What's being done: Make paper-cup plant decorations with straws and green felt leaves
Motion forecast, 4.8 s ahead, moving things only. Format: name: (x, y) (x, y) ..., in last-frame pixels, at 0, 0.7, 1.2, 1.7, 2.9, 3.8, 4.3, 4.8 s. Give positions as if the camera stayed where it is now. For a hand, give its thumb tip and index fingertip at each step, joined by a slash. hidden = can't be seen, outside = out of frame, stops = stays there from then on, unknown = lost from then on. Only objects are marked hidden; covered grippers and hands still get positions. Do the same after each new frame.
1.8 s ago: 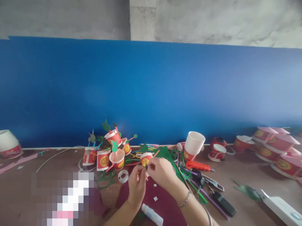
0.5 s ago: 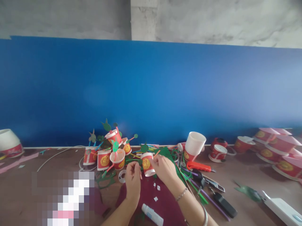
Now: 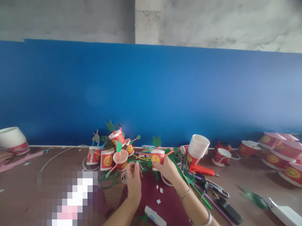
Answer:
red paper cup decoration with straws and green leaves: (158, 160) (156, 175) (155, 176) (156, 176) (157, 174) (155, 176) stops
left hand: (138, 162)/(138, 165) (136, 158)/(133, 159) (135, 159)/(134, 158) (135, 158)/(134, 157) (135, 158)/(133, 157) (135, 158)/(133, 157) (136, 156)/(134, 155) (139, 155)/(138, 157)
right hand: (155, 162)/(159, 162) (153, 177)/(156, 170) (152, 178)/(156, 168) (152, 178)/(156, 169) (153, 176)/(156, 170) (152, 178)/(155, 169) (151, 179)/(155, 168) (151, 182)/(154, 166)

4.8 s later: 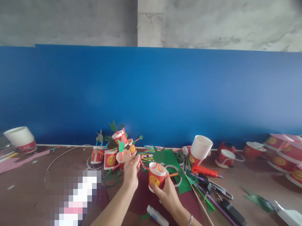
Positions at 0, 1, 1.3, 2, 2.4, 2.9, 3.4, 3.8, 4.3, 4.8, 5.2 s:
red paper cup decoration with straws and green leaves: (157, 178) (152, 179) (154, 182) (154, 183) (154, 186) (157, 188) (155, 190) (159, 194) (159, 195) (157, 183) (154, 181)
small green felt circle: hidden (139, 158) (147, 158) (148, 159) (149, 160) hidden hidden hidden hidden (145, 158) (149, 154)
left hand: (141, 155)/(140, 157) (146, 157)/(144, 160) (149, 160)/(150, 161) (150, 161)/(151, 161) (151, 161)/(152, 160) (153, 165)/(154, 166) (150, 161)/(151, 157) (155, 165)/(157, 162) (156, 166)/(155, 171) (148, 160)/(149, 161) (145, 157)/(141, 150)
right hand: (153, 182)/(157, 167) (173, 168)/(167, 170) (166, 166)/(164, 173) (165, 165)/(161, 166) (164, 165)/(165, 175) (165, 166)/(167, 177) unknown

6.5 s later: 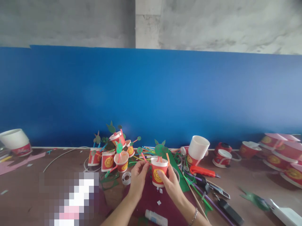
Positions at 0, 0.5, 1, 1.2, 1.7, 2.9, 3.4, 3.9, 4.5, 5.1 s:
red paper cup decoration with straws and green leaves: (159, 172) (158, 173) (155, 178) (155, 179) (153, 181) (149, 161) (150, 164) (150, 164) (148, 163) (152, 166)
small green felt circle: (140, 151) (136, 154) (138, 156) (138, 156) (140, 158) (136, 145) (140, 145) (128, 148) (129, 143) (127, 154)
left hand: (148, 163)/(149, 164) (140, 157)/(143, 156) (146, 159)/(144, 166) (146, 158)/(147, 159) (144, 158)/(144, 163) (150, 162)/(150, 158) (155, 169)/(152, 162) (155, 169)/(152, 161) (153, 166)/(150, 160) (157, 171)/(153, 162)
right hand: (159, 170)/(158, 160) (157, 171)/(157, 161) (154, 178)/(156, 159) (154, 179)/(156, 160) (152, 183)/(153, 162) (159, 169)/(159, 174) (154, 174)/(155, 180) (154, 175)/(154, 180) (152, 177)/(154, 183) (153, 176)/(154, 180)

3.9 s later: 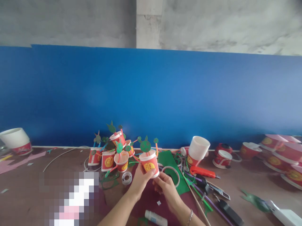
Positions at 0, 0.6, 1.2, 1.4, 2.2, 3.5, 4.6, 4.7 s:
red paper cup decoration with straws and green leaves: (150, 164) (148, 163) (151, 166) (151, 166) (161, 172) (159, 175) stops
small green felt circle: (128, 148) (129, 143) (127, 154) (126, 155) (140, 152) (146, 153) stops
left hand: (154, 169)/(151, 161) (153, 166)/(150, 160) (156, 171)/(153, 162) (157, 170)/(152, 161) (148, 164)/(148, 167) (149, 168)/(147, 172) (149, 171)/(146, 171) (149, 171)/(146, 171)
right hand: (153, 175)/(154, 180) (151, 177)/(154, 184) (153, 177)/(153, 180) (162, 170)/(159, 167) (163, 170)/(162, 162) (162, 172)/(159, 163) stops

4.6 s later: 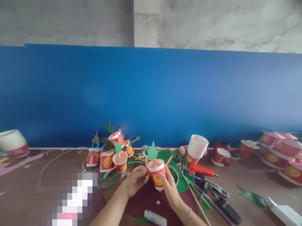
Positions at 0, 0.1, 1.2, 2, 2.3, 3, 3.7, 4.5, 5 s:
small green felt circle: (145, 153) (145, 153) (144, 154) (138, 160) (138, 160) (147, 151) (135, 159) (149, 151) (146, 151)
left hand: (148, 170)/(145, 171) (148, 170)/(145, 171) (148, 170)/(147, 176) (147, 171)/(142, 176) (147, 170)/(141, 176) (147, 168)/(144, 175) (144, 166)/(144, 163) (150, 167)/(150, 158) (149, 168)/(151, 164)

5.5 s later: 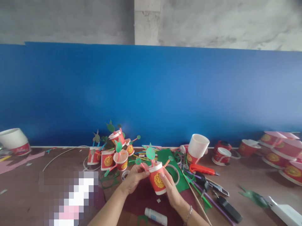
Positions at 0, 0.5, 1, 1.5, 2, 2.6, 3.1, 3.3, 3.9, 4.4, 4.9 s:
red paper cup decoration with straws and green leaves: (158, 178) (159, 178) (158, 179) (159, 177) (159, 172) (154, 175) (154, 180) (155, 182) (155, 187) (157, 188) (160, 190)
small green felt circle: (138, 161) (141, 155) (134, 163) (141, 154) (139, 153) (145, 153) (140, 158) (141, 158) (144, 161) (145, 162) (150, 165)
left hand: (150, 173)/(149, 172) (150, 174)/(151, 172) (151, 178)/(148, 175) (148, 170)/(151, 167) (144, 164)/(147, 159) (147, 164)/(150, 159) (142, 160)/(145, 158) (144, 161)/(144, 154) (148, 162)/(151, 161) (148, 163)/(150, 161) (151, 168)/(156, 167)
right hand: (161, 172)/(155, 165) (163, 171)/(158, 165) (161, 171)/(156, 166) (163, 170)/(157, 165) (162, 171)/(160, 161) (155, 175)/(154, 162) (170, 165)/(161, 159) (173, 163)/(163, 157) (161, 166)/(155, 169) (163, 166)/(160, 166) (163, 165)/(161, 165)

